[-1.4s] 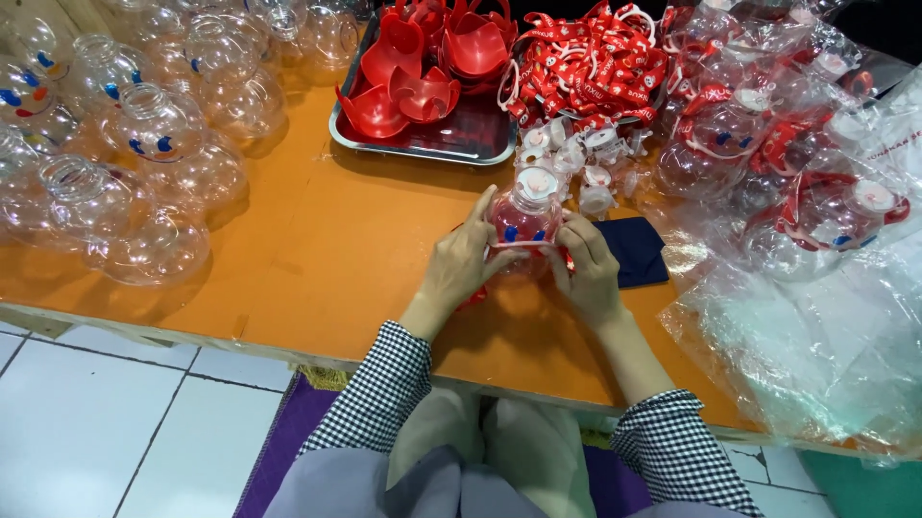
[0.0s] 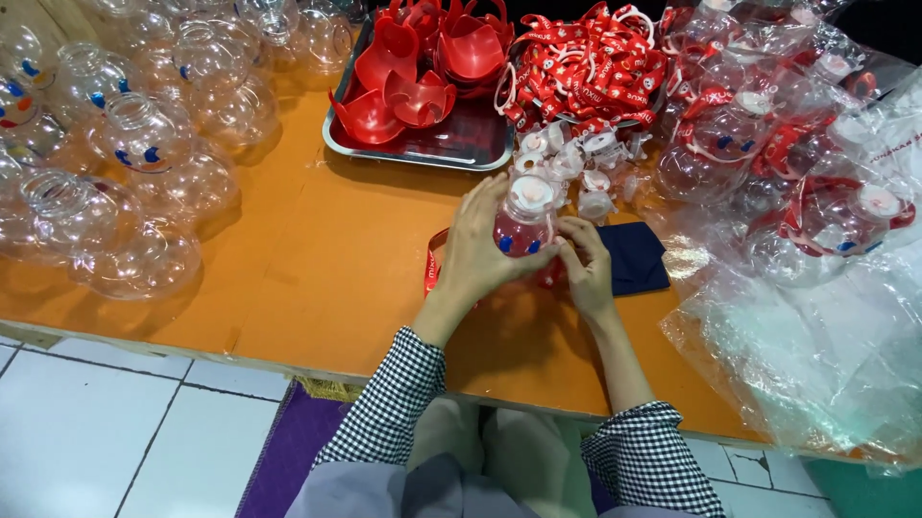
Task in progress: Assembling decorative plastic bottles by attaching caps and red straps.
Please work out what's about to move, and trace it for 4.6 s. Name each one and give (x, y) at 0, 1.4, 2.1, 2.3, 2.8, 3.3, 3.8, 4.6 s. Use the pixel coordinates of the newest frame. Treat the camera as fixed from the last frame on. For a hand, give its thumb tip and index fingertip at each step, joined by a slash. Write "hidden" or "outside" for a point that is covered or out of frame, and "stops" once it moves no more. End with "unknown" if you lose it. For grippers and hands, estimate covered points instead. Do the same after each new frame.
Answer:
red printed strap: (436, 259) (435, 261) (437, 256) (437, 255) (472, 255) (454, 289) (465, 243) (452, 275)
left hand: (557, 256)/(515, 185) (552, 260)/(513, 186) (552, 268)/(518, 194) (548, 269)/(518, 172) (493, 263)/(484, 234) (491, 227)/(482, 270) (481, 248)/(452, 270) (479, 218)/(460, 188)
right hand: (562, 236)/(551, 222) (553, 241)/(572, 265) (597, 207)/(582, 190) (506, 257)/(541, 185) (495, 250)/(526, 194) (486, 248)/(536, 180) (493, 253)/(537, 188) (484, 242)/(532, 186)

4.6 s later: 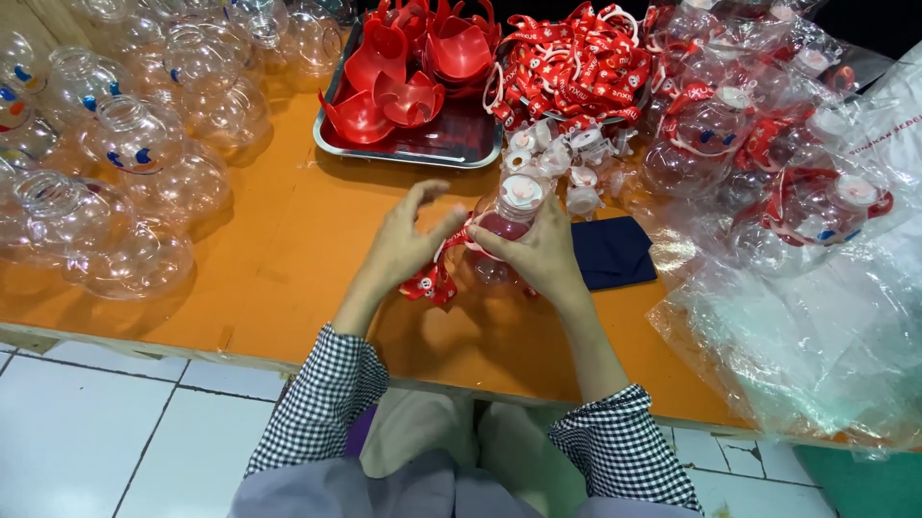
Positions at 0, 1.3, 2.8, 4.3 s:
red printed strap: (439, 270) (534, 261) (487, 240) (467, 237)
left hand: (465, 213)/(447, 185) (532, 277)/(493, 204) (518, 294)/(476, 213) (444, 258)/(438, 236)
right hand: (470, 237)/(517, 182) (544, 227)/(538, 257) (558, 243)/(564, 223) (566, 248)/(566, 235)

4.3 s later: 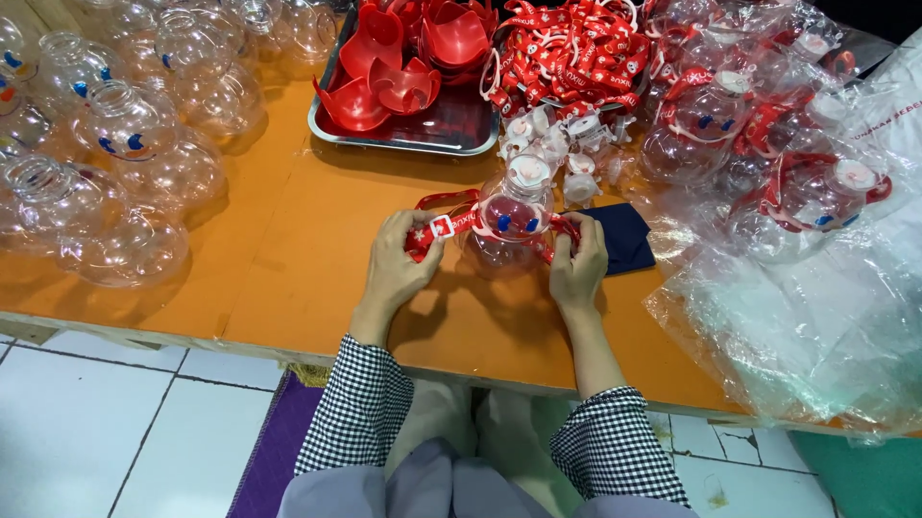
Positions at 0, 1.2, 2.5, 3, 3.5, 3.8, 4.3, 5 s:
clear snowman bottle with white cap: (513, 217) (510, 218) (511, 209) (510, 201) (518, 206) (512, 200) (517, 205) (445, 171)
red printed strap: (464, 223) (461, 219) (461, 204) (463, 198) (464, 194) (460, 194) (462, 205) (489, 183)
left hand: (441, 244)/(434, 222) (421, 229)/(417, 219) (401, 175)/(411, 171) (432, 168)/(430, 161) (383, 176)/(382, 157) (372, 191)/(377, 160) (428, 225)/(424, 180) (464, 234)/(410, 167)
right hand: (563, 234)/(563, 221) (554, 244)/(554, 226) (598, 208)/(589, 197) (564, 219)/(566, 199) (616, 214)/(608, 206) (610, 212)/(610, 203) (581, 237)/(594, 211) (520, 245)/(525, 211)

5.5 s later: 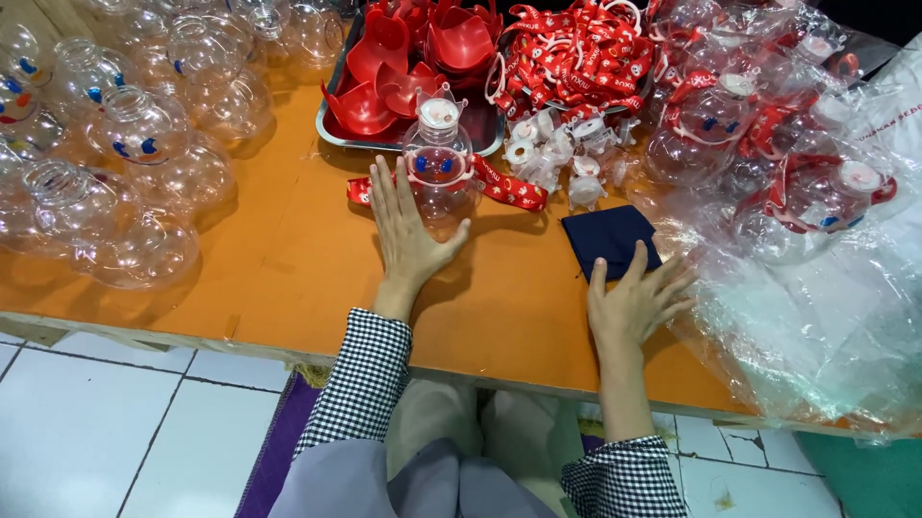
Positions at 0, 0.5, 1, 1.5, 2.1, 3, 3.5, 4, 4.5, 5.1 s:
clear plastic bag: (735, 309) (737, 308) (720, 313) (700, 306) (686, 305) (645, 291) (530, 295) (518, 296) (510, 307) (517, 320)
left hand: (470, 224)/(400, 159) (449, 217)/(405, 173) (447, 215)/(408, 179) (540, 297)/(540, 280) (608, 309)/(628, 281) (554, 275)/(550, 270) (445, 280)/(451, 270) (431, 273)/(437, 266) (506, 298)/(514, 261) (498, 347)/(490, 322)
right hand: (604, 263)/(642, 244) (610, 264)/(634, 251) (630, 286)/(647, 249) (588, 267)/(609, 240) (703, 239)/(698, 205) (744, 241)/(734, 229) (628, 249)/(631, 244) (559, 287)/(570, 268) (604, 269)/(606, 259) (610, 271)/(609, 269)

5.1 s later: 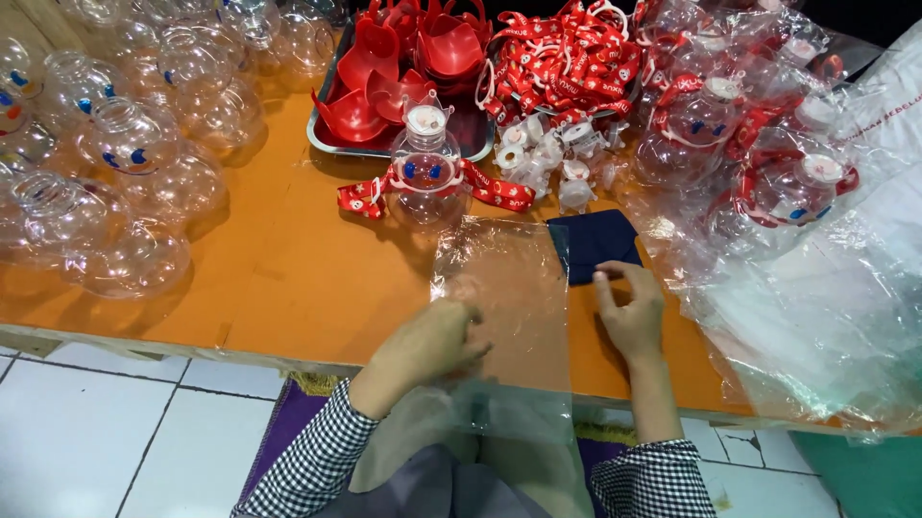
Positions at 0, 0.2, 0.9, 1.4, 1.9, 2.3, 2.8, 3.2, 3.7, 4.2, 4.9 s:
clear snowman bottle with white cap: (426, 173) (426, 173) (426, 173) (426, 173) (428, 171) (443, 133) (504, 213) (511, 224) (493, 229) (487, 245) (484, 227)
red printed strap: (477, 183) (477, 183) (477, 183) (477, 183) (480, 186) (496, 163) (552, 231) (478, 198) (551, 235) (531, 241) (559, 199)
clear plastic bag: (501, 324) (498, 326) (467, 289) (468, 278) stops
left hand: (487, 351)/(479, 326) (498, 330)/(507, 289) (484, 329)/(438, 280) (442, 227)/(367, 156) (465, 196)/(396, 151) (484, 172)/(407, 109) (539, 243)/(475, 180) (528, 272)/(455, 193) (522, 283)/(460, 196) (495, 296)/(480, 221) (494, 276)/(455, 194)
right hand: (598, 273)/(596, 271) (590, 276)/(590, 273) (628, 265)/(615, 265) (530, 327)/(530, 292) (530, 332)/(532, 301) (524, 326)/(531, 292) (522, 254)/(549, 198) (557, 249)/(555, 186) (566, 231)/(539, 200) (476, 198)/(453, 197) (581, 190)/(581, 199)

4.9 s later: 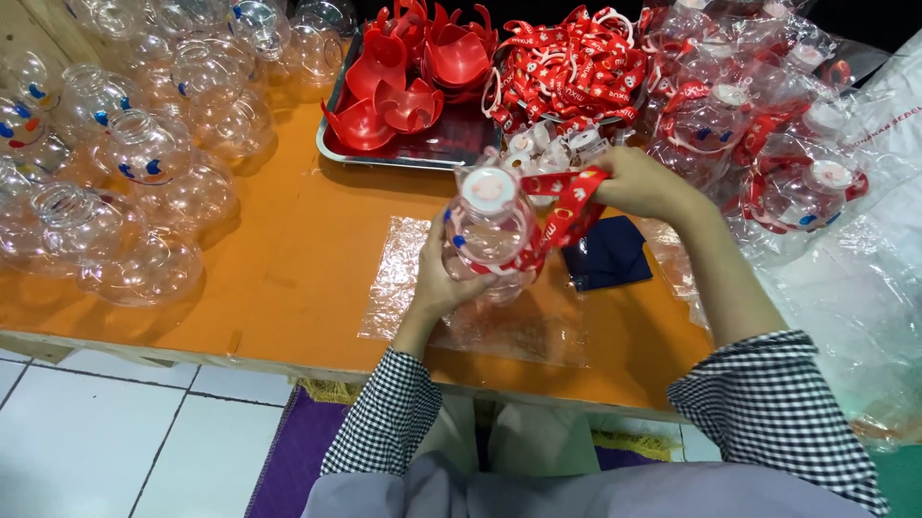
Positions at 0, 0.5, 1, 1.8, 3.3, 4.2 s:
clear snowman bottle with white cap: (490, 237) (468, 211) (491, 241) (521, 243) (528, 241) (538, 225)
red printed strap: (565, 209) (585, 199) (591, 222) (589, 235) (589, 223) (588, 221)
left hand: (500, 286)/(462, 205) (485, 249)/(430, 196) (504, 284)/(471, 209) (510, 292)/(485, 213) (526, 291)/(488, 211) (513, 277)/(444, 193)
right hand: (587, 200)/(587, 209) (675, 198)/(665, 205) (640, 147)/(664, 132) (579, 241)/(566, 217) (628, 155)/(584, 184) (595, 221)/(591, 193)

